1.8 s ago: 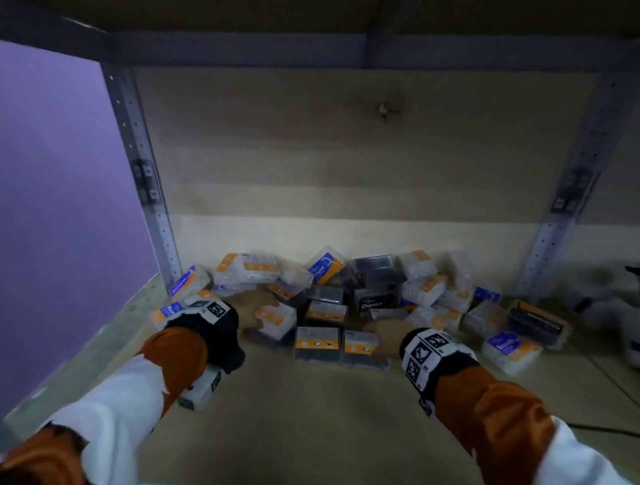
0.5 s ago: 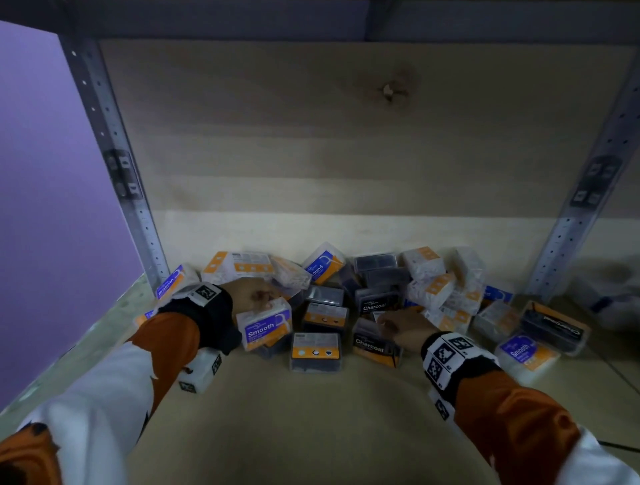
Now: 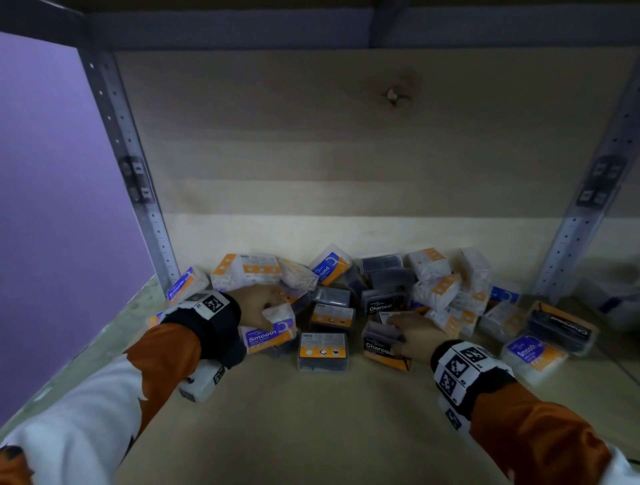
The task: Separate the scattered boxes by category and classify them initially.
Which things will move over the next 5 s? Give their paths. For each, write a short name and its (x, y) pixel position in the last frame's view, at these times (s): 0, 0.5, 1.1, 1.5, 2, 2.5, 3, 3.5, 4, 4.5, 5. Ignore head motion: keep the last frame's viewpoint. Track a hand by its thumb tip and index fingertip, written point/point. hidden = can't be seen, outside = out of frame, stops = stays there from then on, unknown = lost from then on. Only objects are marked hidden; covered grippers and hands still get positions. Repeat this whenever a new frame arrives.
white Smooth floss pick box: (270, 331) (230, 395) (222, 402) stops
black Charcoal floss pick box: (386, 346) (371, 402) (370, 413) stops
white Smooth floss pick box: (259, 267) (259, 267) (259, 267) (259, 267) (263, 274) (263, 269) (236, 274) (185, 331) (170, 380) stops
black Charcoal floss pick box: (382, 265) (382, 265) (382, 265) (382, 265) (376, 268) (375, 267) (374, 258) (364, 340) (370, 373) (375, 382) (375, 382)
left hand: (275, 324)/(281, 301) (233, 391)/(263, 364) (235, 385)/(252, 359) (250, 294)/(265, 271) (245, 290)/(268, 263) (256, 275)/(262, 254) (226, 275)/(229, 253) (167, 341)/(174, 315) (150, 384)/(166, 357) (169, 364)/(173, 354) (149, 329)/(172, 306)
right hand: (392, 343)/(391, 342) (376, 408)/(356, 368) (364, 353)/(355, 329) (375, 282)/(369, 261) (392, 273)/(382, 251) (392, 267)/(384, 250) (381, 255)/(379, 234) (366, 334)/(360, 311) (378, 382)/(370, 358) (369, 362)/(362, 352) (334, 356)/(327, 329)

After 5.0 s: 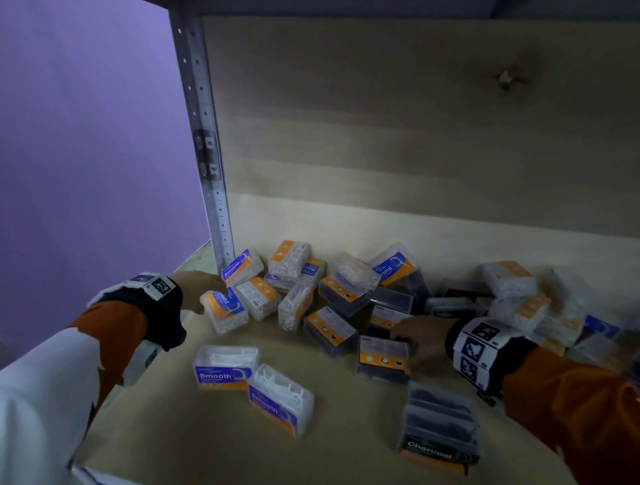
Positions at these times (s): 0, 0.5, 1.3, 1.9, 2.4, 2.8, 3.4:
white Round floss pick box: (224, 309) (227, 314) (221, 317) (206, 317) (220, 297) (291, 305) (600, 435)
black Charcoal floss pick box: (384, 359) (382, 360) (390, 342) (408, 349) (447, 371) (452, 375) hidden
left hand: (207, 308)/(229, 287) (206, 316)/(238, 293) (208, 333)/(237, 290) (198, 314)/(214, 295) (215, 299)/(226, 277) (291, 306)/(298, 273) (612, 444)/(595, 396)
right hand: (398, 368)/(387, 335) (394, 375)/(378, 334) (398, 333)/(389, 325) (423, 351)/(411, 325) (462, 378)/(450, 357) (483, 388)/(469, 360) outside/(627, 381)

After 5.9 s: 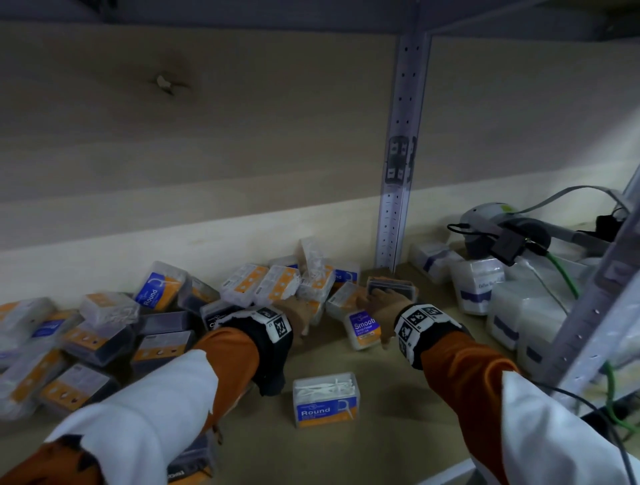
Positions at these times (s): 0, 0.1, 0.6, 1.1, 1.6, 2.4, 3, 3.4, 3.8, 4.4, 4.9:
white Smooth floss pick box: (363, 328) (363, 328) (370, 334) (365, 334) (236, 324) (69, 461) (65, 470) (57, 474) (67, 471) stops
white Smooth floss pick box: (303, 315) (303, 318) (290, 327) (275, 323) (130, 337) outside outside outside outside outside outside
left hand: (305, 316)/(304, 300) (307, 325)/(302, 308) (285, 318)/(277, 298) (267, 324)/(260, 305) (104, 351)/(95, 323) outside outside outside outside outside outside/(21, 372)
right hand: (384, 341)/(357, 298) (382, 347)/(357, 295) (372, 345)/(365, 305) (367, 330)/(363, 301) (233, 326)/(240, 290) (49, 451)/(72, 426) (57, 469)/(72, 442) (41, 480)/(66, 449) (73, 469)/(91, 436) (198, 373)/(211, 350) (240, 360)/(243, 338)

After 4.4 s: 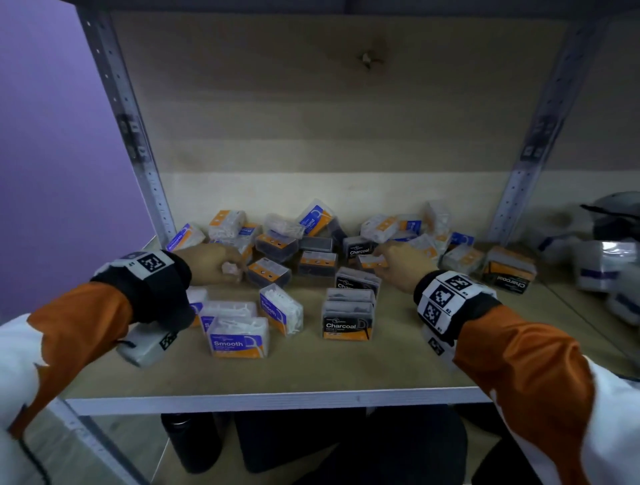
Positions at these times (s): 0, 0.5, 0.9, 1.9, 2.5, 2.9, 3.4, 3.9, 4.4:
white Round floss pick box: (236, 262) (236, 261) (235, 262) (229, 271) (225, 276) (223, 279) (219, 283) (224, 266) (286, 263)
black Charcoal floss pick box: (371, 263) (371, 263) (374, 262) (376, 266) hidden hidden hidden (381, 260) (388, 281)
left hand: (238, 274)/(247, 267) (237, 259)/(249, 247) (232, 252)/(246, 237) (236, 262)/(241, 254) unknown
right hand: (374, 264)/(376, 255) (389, 270)/(387, 259) (384, 270)/(384, 265) (386, 265)/(383, 257) unknown

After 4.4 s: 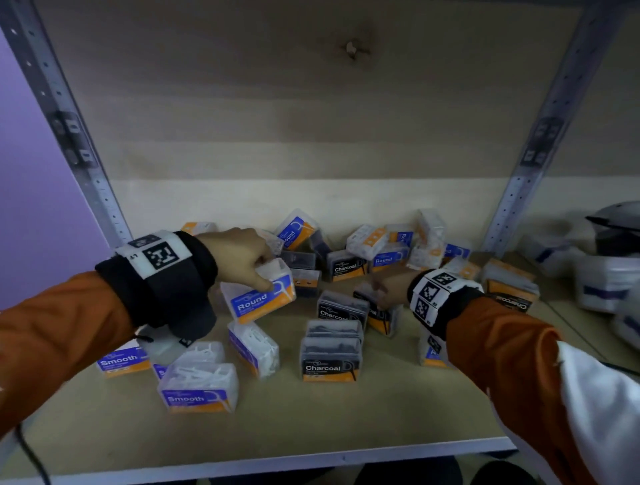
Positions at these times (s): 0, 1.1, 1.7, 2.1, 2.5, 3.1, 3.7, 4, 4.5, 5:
white Round floss pick box: (433, 351) (453, 346) stops
white Round floss pick box: (259, 291) (426, 375) (424, 369) (423, 367) (421, 368) (421, 367) (415, 366) stops
left hand: (276, 284)/(260, 273) (436, 360)/(419, 343) (430, 363)/(422, 336) (432, 368)/(423, 336) (429, 368)/(422, 334) (432, 368)/(417, 336) (376, 255)/(365, 248) (320, 223)/(324, 207) (302, 222)/(313, 201) (305, 227)/(302, 210)
right hand: (374, 305)/(382, 295) (470, 348)/(457, 318) (471, 349)/(456, 322) (471, 347)/(455, 320) (468, 348)/(454, 321) (467, 347)/(453, 320) (494, 280)/(496, 270) (519, 279)/(521, 265) (511, 288)/(507, 262) (513, 290)/(512, 275)

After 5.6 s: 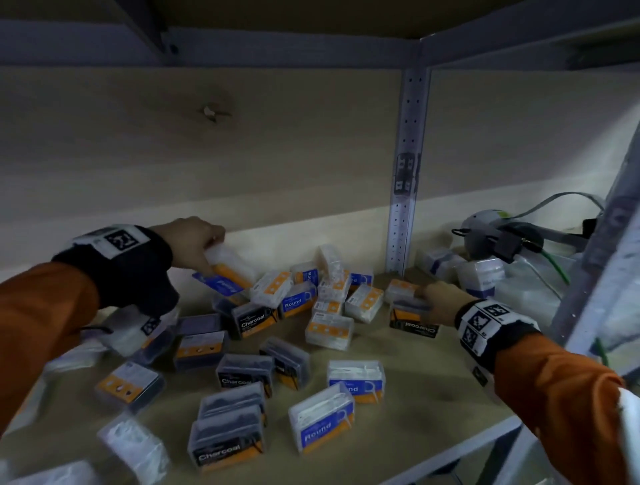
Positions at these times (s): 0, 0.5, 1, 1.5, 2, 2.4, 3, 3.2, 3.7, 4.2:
white Round floss pick box: (225, 272) (347, 313) (372, 340) (366, 349) (356, 355) stops
black Charcoal floss pick box: (414, 318) (436, 335) (453, 349) (453, 354) (432, 344) (358, 320) (300, 331) (297, 337) (312, 349) (312, 349)
left hand: (215, 273)/(214, 248) (336, 316)/(337, 288) (359, 342)/(361, 318) (345, 350)/(355, 325) (337, 345)/(343, 324) (282, 354)/(288, 338) (242, 422)/(239, 381) (243, 424)/(239, 380) (230, 401)/(237, 375) (205, 351)/(218, 334)
right hand: (421, 315)/(421, 307) (443, 334)/(434, 308) (462, 348)/(455, 328) (463, 355)/(453, 331) (440, 346)/(438, 332) (360, 320)/(358, 295) (303, 319)/(308, 316) (300, 329)/(296, 324) (300, 334)/(301, 321) (328, 320)/(327, 304)

